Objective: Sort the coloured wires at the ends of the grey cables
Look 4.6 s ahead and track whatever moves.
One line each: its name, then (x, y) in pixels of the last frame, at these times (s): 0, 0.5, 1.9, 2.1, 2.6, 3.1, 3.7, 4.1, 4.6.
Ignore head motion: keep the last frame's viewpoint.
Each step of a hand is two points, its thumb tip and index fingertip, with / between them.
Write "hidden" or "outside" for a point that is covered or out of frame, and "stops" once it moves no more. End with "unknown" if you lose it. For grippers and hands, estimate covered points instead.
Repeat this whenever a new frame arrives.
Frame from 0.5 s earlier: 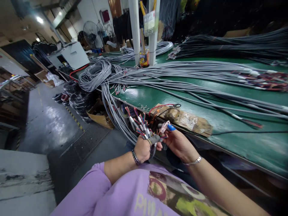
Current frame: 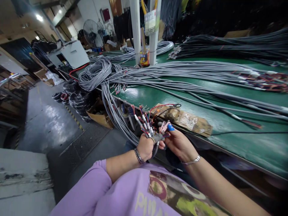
bundle of grey cables with coloured wire ends: (147, 128) (144, 130) (142, 131) (141, 131) (146, 133) (142, 133) (142, 132) (141, 133) (141, 129)
left hand: (164, 133)/(162, 140) (162, 137)/(160, 143) (160, 138)/(158, 145) (159, 137)/(157, 144) (162, 142)/(161, 148) (159, 138)/(157, 146) (160, 139)/(158, 147) (158, 137)/(156, 144) (158, 137)/(154, 140)
right hand: (166, 125)/(162, 131) (171, 124)/(163, 132) (162, 136)/(165, 142) (167, 136)/(166, 140) (158, 138)/(159, 142) (164, 135)/(163, 140) (159, 138)/(161, 142) (159, 138)/(162, 143) (171, 128)/(168, 133)

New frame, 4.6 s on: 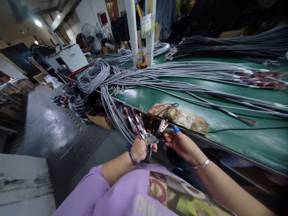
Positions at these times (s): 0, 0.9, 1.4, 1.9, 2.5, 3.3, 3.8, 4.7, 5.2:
bundle of grey cables with coloured wire ends: (140, 130) (147, 126) (143, 128) (144, 127) (141, 129) (144, 128) (143, 128) (141, 131) (144, 134)
left hand: (157, 137)/(154, 140) (164, 134)/(161, 140) (161, 135)/(159, 140) (160, 132)/(159, 138) (159, 135)/(158, 140) (161, 132)/(160, 140) (161, 132)/(160, 140) (158, 137)/(157, 144) (162, 141)/(160, 148)
right hand: (169, 127)/(166, 133) (169, 119)/(157, 125) (166, 123)/(162, 127) (169, 120)/(158, 125) (167, 121)/(161, 125) (168, 120)/(154, 126) (169, 121)/(156, 127) (162, 133)/(158, 135) (157, 139)/(159, 143)

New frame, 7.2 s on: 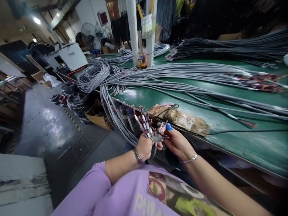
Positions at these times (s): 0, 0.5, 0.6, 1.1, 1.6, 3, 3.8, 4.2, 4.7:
left hand: (162, 133)/(161, 140) (159, 137)/(158, 146) (160, 140)/(159, 149) (160, 139)/(159, 146) (163, 133)/(162, 142) (161, 133)/(160, 140) (162, 141)/(160, 148) (160, 134)/(159, 141) (163, 134)/(161, 141)
right hand: (168, 124)/(163, 132) (165, 133)/(164, 140) (161, 138)/(164, 143) (168, 126)/(165, 133) (168, 122)/(160, 130) (168, 122)/(159, 128) (159, 136)/(161, 140) (165, 124)/(162, 130) (167, 122)/(162, 127)

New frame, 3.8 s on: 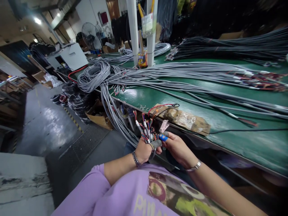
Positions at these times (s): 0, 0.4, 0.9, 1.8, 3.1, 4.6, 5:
bundle of grey cables with coloured wire ends: (145, 133) (142, 129) (146, 127) (142, 133) (143, 136) (139, 134) (145, 135)
left hand: (163, 140)/(160, 147) (161, 133)/(159, 141) (164, 133)/(162, 140) (155, 138)/(158, 144) (158, 145)/(157, 151) (156, 140)/(154, 145) (162, 145)/(156, 147)
right hand: (160, 136)/(162, 140) (166, 123)/(162, 129) (167, 121)/(162, 127) (164, 137)/(162, 138) (172, 142)/(171, 141) (160, 142)/(162, 146) (155, 143)/(158, 144)

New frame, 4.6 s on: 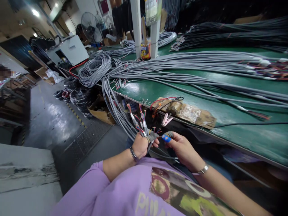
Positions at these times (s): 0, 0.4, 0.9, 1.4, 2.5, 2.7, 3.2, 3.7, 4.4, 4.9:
bundle of grey cables with coloured wire ends: (141, 127) (147, 129) (155, 131) (151, 130) (146, 129) (145, 128) (150, 130) (149, 130) (152, 131) (144, 127)
left hand: (158, 133)/(156, 139) (164, 138)/(158, 140) (171, 149)/(161, 150) (167, 142)/(160, 146) (161, 135)/(156, 142) (161, 136)/(157, 142) (165, 142)/(158, 146) (164, 140)/(158, 146) (168, 142)/(161, 147) (160, 136)/(156, 141)
right hand: (162, 136)/(164, 140) (158, 136)/(160, 138) (159, 136)/(161, 138) (159, 138)/(160, 140) (163, 132)/(165, 136) (166, 130)/(165, 132) (168, 128)/(169, 133) (159, 136)/(159, 138) (159, 135)/(162, 138) (173, 127)/(168, 133)

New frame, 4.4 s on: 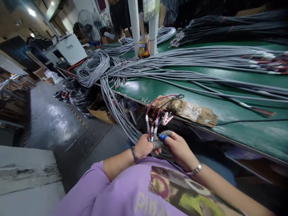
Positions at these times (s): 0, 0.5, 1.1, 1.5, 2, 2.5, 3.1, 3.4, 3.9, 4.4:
bundle of grey cables with coloured wire ends: (152, 131) (144, 126) (148, 117) (151, 119) (145, 122) (146, 121) (145, 122) (145, 124) (143, 125) (142, 124)
left hand: (168, 142)/(161, 146) (160, 135)/(156, 141) (163, 129)/(160, 131) (165, 129)/(161, 132) (164, 131)/(159, 136) (164, 127)/(161, 133) (163, 128)/(160, 136) (162, 131)/(159, 138) (160, 131)/(158, 137) (158, 130)/(156, 137)
right hand: (159, 134)/(162, 138) (173, 126)/(169, 132) (173, 114)/(164, 122) (172, 112)/(164, 121) (171, 114)/(165, 120) (173, 114)/(164, 121) (176, 114)/(166, 119) (167, 129)/(160, 130) (160, 130)/(162, 134) (162, 130)/(161, 132)

